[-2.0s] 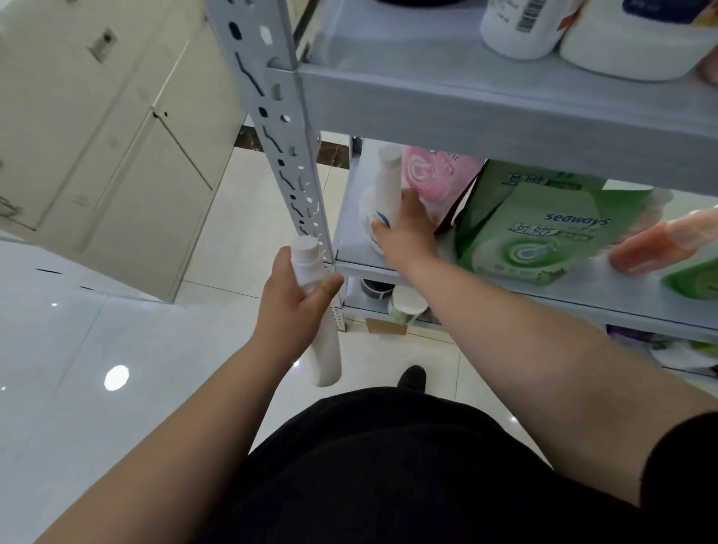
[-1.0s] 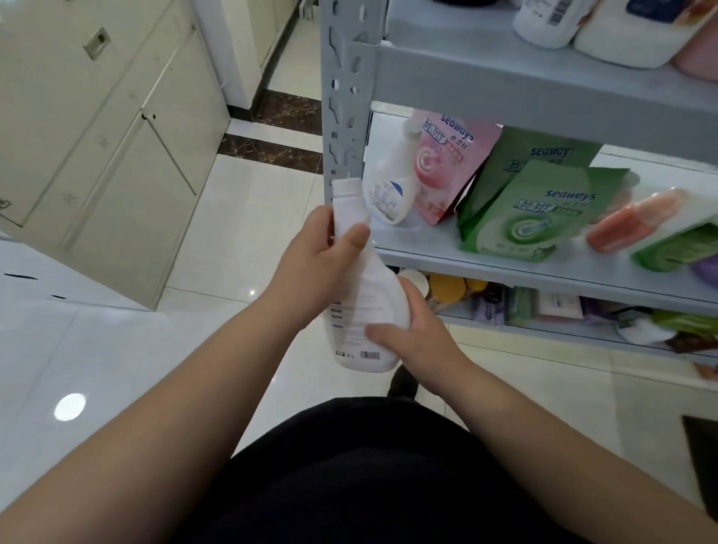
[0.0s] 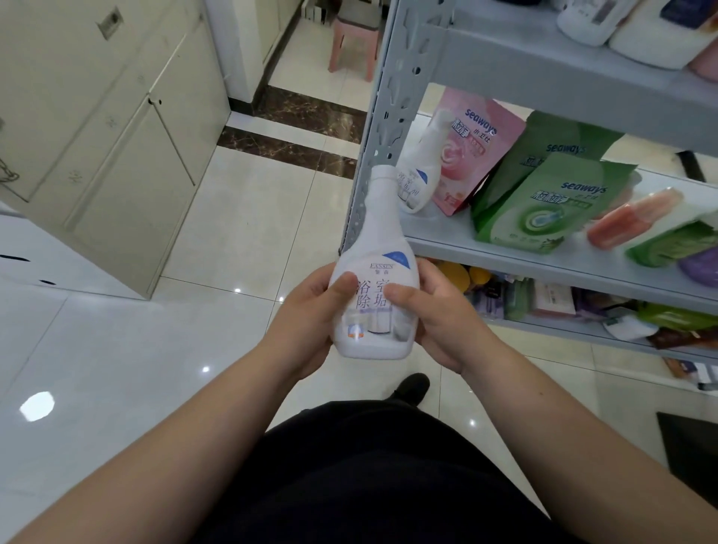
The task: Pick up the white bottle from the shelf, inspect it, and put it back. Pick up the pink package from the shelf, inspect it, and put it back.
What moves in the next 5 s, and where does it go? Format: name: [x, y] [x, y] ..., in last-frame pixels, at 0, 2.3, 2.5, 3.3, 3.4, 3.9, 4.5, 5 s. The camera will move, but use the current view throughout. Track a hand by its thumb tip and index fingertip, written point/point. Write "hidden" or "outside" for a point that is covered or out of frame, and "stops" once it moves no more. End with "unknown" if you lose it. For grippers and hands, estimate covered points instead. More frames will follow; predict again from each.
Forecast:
white bottle with blue label: [377, 278] [457, 270] [455, 253] [417, 191] [415, 191] [417, 180] stops
left hand: [354, 275]/[365, 270] [446, 256]/[443, 249] [434, 226]/[452, 220] [392, 255]/[394, 219] [390, 256]/[393, 221] [388, 255]/[394, 223] [424, 249]/[433, 208] [432, 237]/[451, 198]
right hand: [385, 289]/[383, 267] [454, 282]/[462, 255] [448, 272]/[457, 237] [412, 203]/[433, 188] [408, 205]/[434, 183] [411, 194]/[428, 150] [452, 190]/[478, 148] [470, 164]/[477, 154]

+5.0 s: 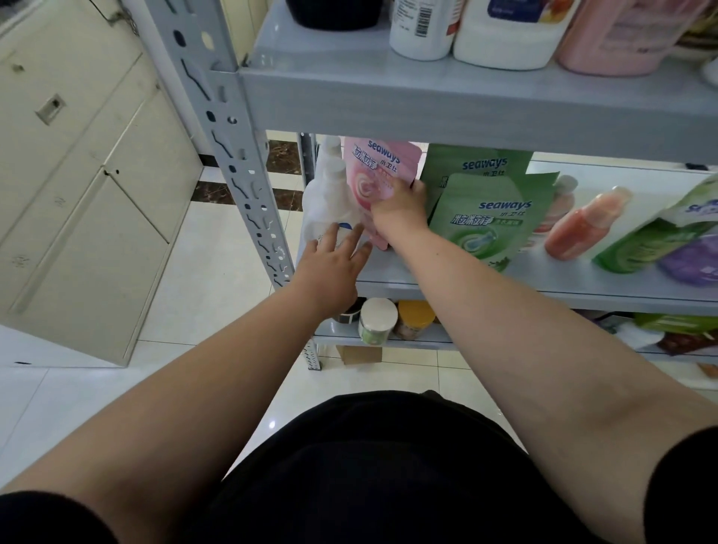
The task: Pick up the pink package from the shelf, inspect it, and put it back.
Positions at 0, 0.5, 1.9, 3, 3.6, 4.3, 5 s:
pink Seaways pouch: [376, 179] [384, 224] [519, 406] [603, 429] [570, 402] [418, 361] [398, 336]
left hand: [352, 280]/[367, 235] [344, 297]/[353, 248] [571, 455]/[558, 471] [548, 495]/[513, 453] [497, 445]/[478, 424] [466, 435]/[488, 451] [335, 372]/[342, 339]
right hand: [376, 197]/[388, 184] [376, 259]/[391, 235] [523, 384]/[502, 361] [604, 503]/[571, 449] [574, 448]/[568, 424] [437, 387]/[425, 353] [386, 374]/[385, 356]

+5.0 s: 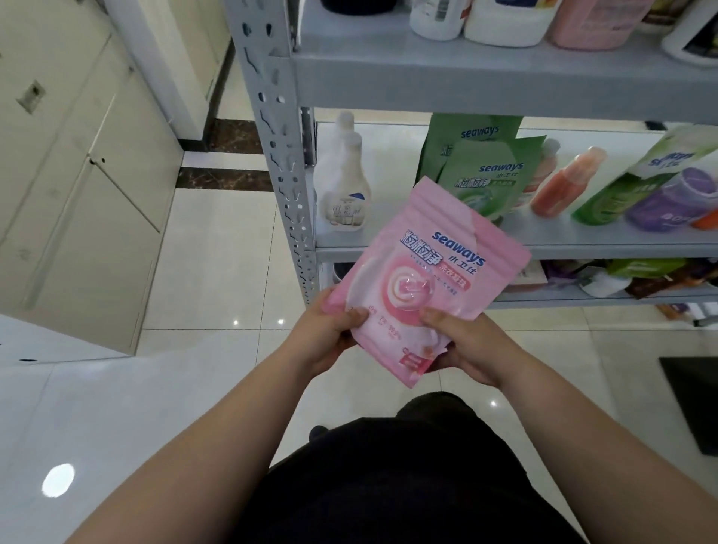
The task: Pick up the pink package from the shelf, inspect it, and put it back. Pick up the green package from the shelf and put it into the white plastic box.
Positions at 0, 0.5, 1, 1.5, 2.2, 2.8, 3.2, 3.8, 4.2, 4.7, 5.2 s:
pink Seaways pouch: [424, 280] [427, 220] [388, 183] [382, 170] [388, 179] stops
green Seaways pouch: [488, 177] [488, 177] [488, 177] [488, 177] [488, 177] [487, 193] [518, 210] [505, 245] [496, 265] [496, 292] [543, 304]
left hand: [370, 317]/[370, 293] [374, 230]/[364, 181] [368, 215]/[362, 169] [368, 221]/[360, 176] [428, 268]/[427, 234] [457, 190]/[442, 181] [478, 202]/[485, 197] [492, 263]/[457, 263] [502, 322]/[503, 327] [468, 320]/[452, 301] [539, 340]/[500, 314]
right hand: [416, 313]/[412, 301] [416, 251]/[414, 256] [376, 214]/[400, 179] [375, 209]/[390, 188] [469, 272]/[468, 247] [527, 253]/[515, 234] [533, 248]/[534, 227] [534, 255]/[522, 258] [526, 273]/[474, 279] [515, 309]/[515, 284] [576, 307]/[558, 287]

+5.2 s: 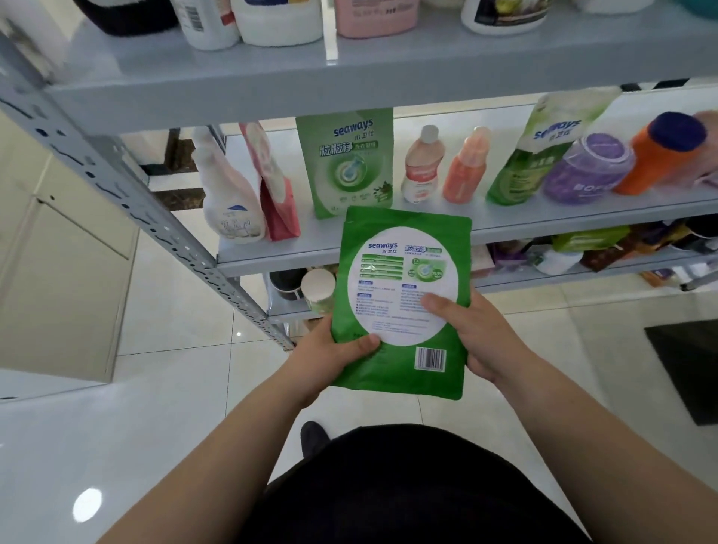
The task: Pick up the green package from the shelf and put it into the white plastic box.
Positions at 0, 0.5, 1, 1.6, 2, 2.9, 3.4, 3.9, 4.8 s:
green Seaways pouch: [402, 301] [591, 296] outside outside outside outside outside outside hidden
left hand: [386, 340]/[368, 314] [570, 314]/[536, 302] outside outside outside outside outside outside [623, 322]/[582, 300]
right hand: [421, 302]/[419, 280] [657, 312]/[613, 304] outside outside outside outside outside outside [647, 305]/[606, 285]

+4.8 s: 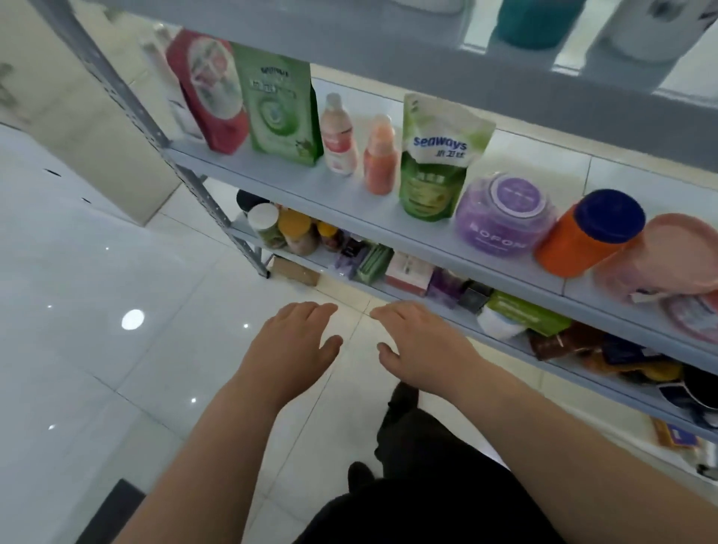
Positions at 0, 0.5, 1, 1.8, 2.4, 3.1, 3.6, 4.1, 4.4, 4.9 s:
green Seaways pouch: [278, 107] [278, 107] [278, 107] [263, 130] [193, 158] [224, 214] [226, 247] [176, 181] [144, 161] [118, 121]
left hand: [338, 332]/[333, 300] [292, 220]/[289, 204] [248, 196]/[258, 170] [224, 170]/[226, 167] [206, 189]/[207, 201] [169, 221]/[208, 246] [199, 280]/[213, 257] [163, 213]/[190, 203] [154, 192]/[174, 191] [141, 184]/[161, 215]
right hand: [380, 338]/[372, 304] [323, 215]/[316, 200] [282, 153]/[312, 149] [278, 175]/[278, 178] [216, 177]/[200, 175] [238, 246]/[256, 227] [251, 271]/[260, 261] [219, 216]/[223, 202] [183, 180]/[187, 177] [169, 170]/[173, 165]

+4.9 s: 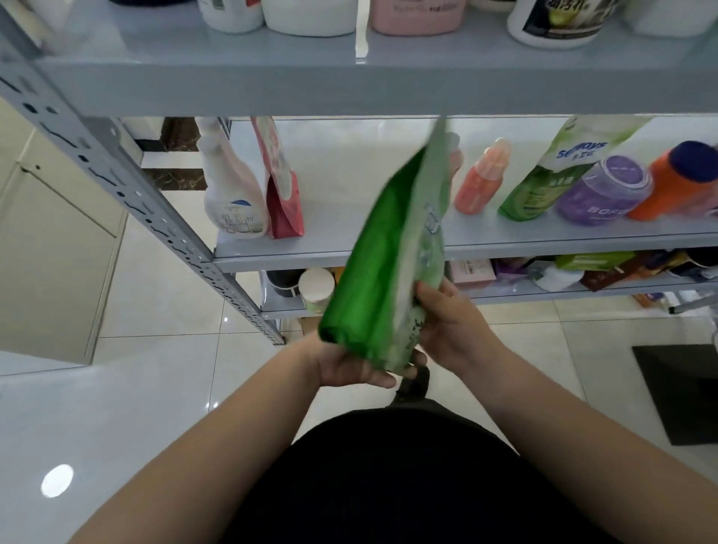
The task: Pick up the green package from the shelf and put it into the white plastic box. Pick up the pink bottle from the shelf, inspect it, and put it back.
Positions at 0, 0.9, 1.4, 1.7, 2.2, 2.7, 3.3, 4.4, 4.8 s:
green Seaways pouch: [393, 258] [355, 216] [374, 185] [358, 175] [348, 176] stops
pink bottle with white cap: [453, 157] [453, 157] [453, 157] [453, 157] [453, 157] [453, 157] [448, 169] [478, 245] [480, 293]
left hand: [401, 318]/[421, 340] [336, 255]/[333, 258] [325, 249]/[311, 227] [329, 266]/[319, 229] [329, 283]/[319, 242] [365, 305]/[366, 266] [464, 176]/[431, 146] [464, 224]/[471, 234] [466, 284]/[476, 303]
right hand: [410, 285]/[398, 278] [370, 258]/[365, 246] [378, 211]/[381, 203] [367, 199]/[371, 189] [374, 200]/[373, 199] [410, 280]/[409, 268] [500, 244]/[488, 226] [492, 242]/[458, 252] [496, 266]/[453, 274]

